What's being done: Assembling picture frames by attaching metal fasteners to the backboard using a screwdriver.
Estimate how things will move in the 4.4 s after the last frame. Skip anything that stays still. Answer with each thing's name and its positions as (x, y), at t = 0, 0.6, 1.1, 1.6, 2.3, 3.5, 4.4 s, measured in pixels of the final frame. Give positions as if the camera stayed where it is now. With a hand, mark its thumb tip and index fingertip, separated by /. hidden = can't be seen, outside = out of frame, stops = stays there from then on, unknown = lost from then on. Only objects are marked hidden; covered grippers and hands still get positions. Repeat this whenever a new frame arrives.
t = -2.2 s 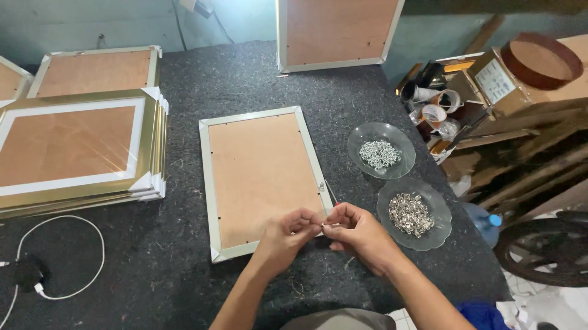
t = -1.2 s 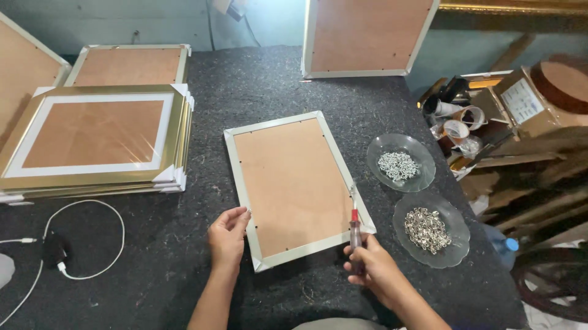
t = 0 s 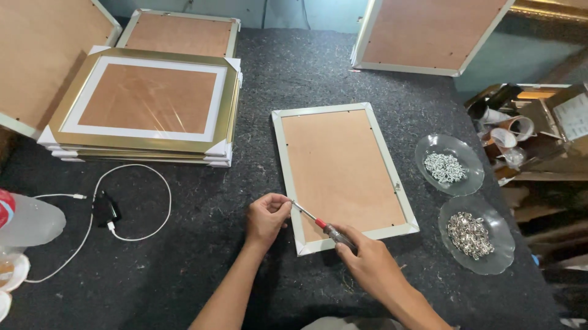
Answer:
screwdriver with red collar: (323, 225) (316, 215) (304, 195) (302, 196) (303, 204) (307, 200) (304, 194)
left hand: (290, 203)/(291, 203) (289, 204)/(291, 204) (293, 206)/(293, 203) (292, 208)/(292, 204) (292, 206)/(290, 202) (289, 229)/(291, 209) (288, 229)/(298, 214)
right hand: (341, 246)/(330, 228) (339, 237)/(330, 217) (315, 192)/(304, 188) (301, 184)/(317, 183) (300, 197)/(340, 202) (323, 194)/(311, 200) (316, 183)/(310, 193)

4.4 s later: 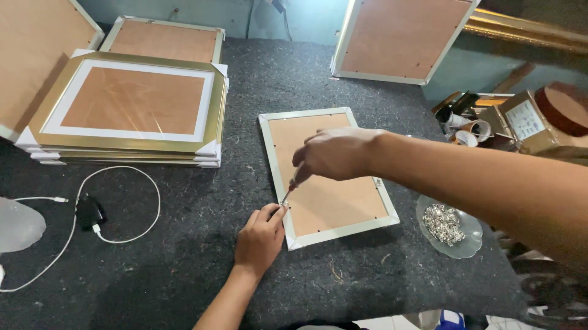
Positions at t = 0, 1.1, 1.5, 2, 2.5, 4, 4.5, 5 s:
right hand: (305, 172)/(299, 183) (299, 178)/(292, 174) (297, 174)/(302, 153) (292, 168)/(298, 163) (294, 165)/(311, 168) (289, 168)/(293, 175) (291, 179)/(293, 185) (298, 186)/(294, 194)

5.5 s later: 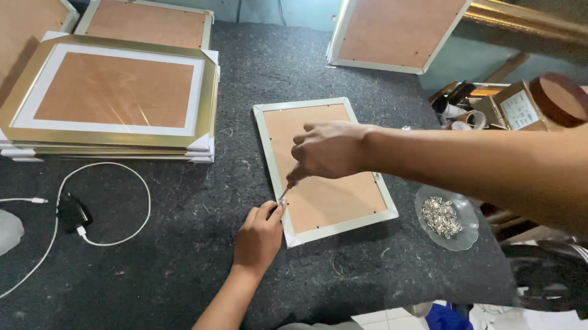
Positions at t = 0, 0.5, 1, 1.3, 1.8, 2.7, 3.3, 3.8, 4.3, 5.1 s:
gold picture frame with brown backboard: (322, 168) (322, 168) (322, 168) (322, 168) (322, 168) (325, 159) (356, 145) (403, 123) (340, 177) (188, 32)
screwdriver with red collar: (289, 186) (292, 181) (295, 186) (320, 207) (402, 206) (400, 199) stops
small metal ring hanger with screw: (283, 202) (281, 201) (281, 202) hidden hidden (156, 125) stops
left hand: (273, 218)/(283, 204) (272, 217)/(282, 200) (272, 217)/(284, 203) (276, 213)/(285, 199) (280, 217)/(292, 196) (287, 193)/(289, 190) (347, 163)/(351, 157) (320, 168)/(320, 157) (207, 198)/(204, 190) outside
right hand: (300, 173)/(297, 181) (291, 173)/(298, 151) (300, 171)/(300, 185) (348, 210)/(333, 229) (411, 237)/(424, 219) (383, 235)/(384, 204) (382, 209)/(384, 180) (466, 168)/(451, 168) (432, 195)/(413, 217) outside/(289, 28)

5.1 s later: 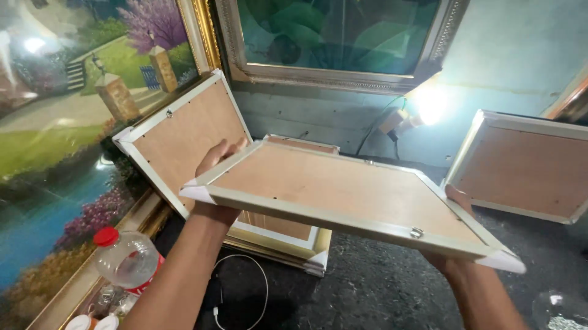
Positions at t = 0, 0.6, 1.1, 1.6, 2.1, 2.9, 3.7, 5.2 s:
gold picture frame with brown backboard: (335, 191) (282, 196) (270, 214) (271, 210) (272, 211) (260, 201) stops
pale-edged picture frame with plywood backboard: (524, 170) (524, 170) (524, 170) (524, 170) (524, 170) (524, 170) (524, 170) (528, 190)
left hand: (224, 141)/(233, 157) (242, 159)/(233, 161) (236, 174)/(222, 178) (231, 170)/(218, 178) (233, 171)/(219, 181) outside outside/(413, 319) unknown
right hand: (445, 185)/(415, 196) (328, 174)/(333, 171) (320, 187)/(331, 186) (327, 201)/(323, 205) (330, 216)/(333, 217) outside/(437, 326) outside outside

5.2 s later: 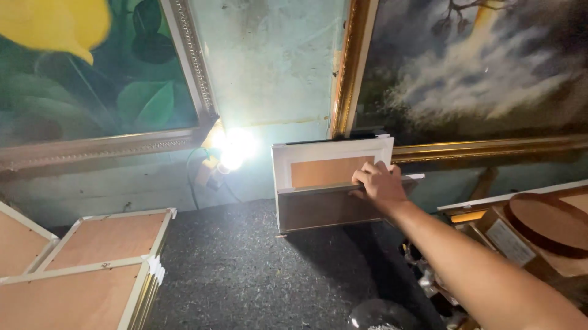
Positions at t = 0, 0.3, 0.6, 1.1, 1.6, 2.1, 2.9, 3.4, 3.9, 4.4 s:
pale-edged picture frame with plywood backboard: (335, 205) (323, 226) (254, 288) outside outside outside stops
right hand: (355, 194)/(359, 186) (358, 215)/(370, 206) (354, 272)/(371, 282) outside outside outside outside outside outside outside

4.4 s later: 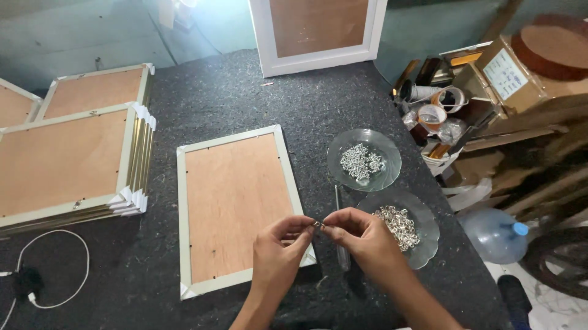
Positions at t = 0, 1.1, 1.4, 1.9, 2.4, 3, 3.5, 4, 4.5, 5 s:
screwdriver with red collar: (340, 220) (340, 220) (340, 220) (338, 223) (326, 231) (324, 229) (310, 206) (306, 192) stops
small metal ring hanger with screw: (318, 225) (294, 251) (292, 243) (282, 210) (291, 207) (292, 209) (295, 213) (295, 204) (292, 202) (290, 204)
left hand: (313, 229)/(316, 226) (285, 256)/(290, 256) (279, 246)/(284, 244) (279, 212)/(284, 213) (287, 208)/(289, 209) (290, 208)/(293, 208) (291, 211)/(294, 210) (290, 205)/(294, 203) (287, 203)/(291, 202) (287, 206)/(289, 203)
right hand: (325, 231)/(323, 226) (300, 252)/(303, 248) (301, 249)/(301, 246) (330, 259)/(329, 231) (329, 245)/(326, 232) (323, 245)/(323, 229) (302, 214)/(300, 208) (298, 200)/(299, 196) (293, 189)/(293, 190) (285, 179)/(309, 164)

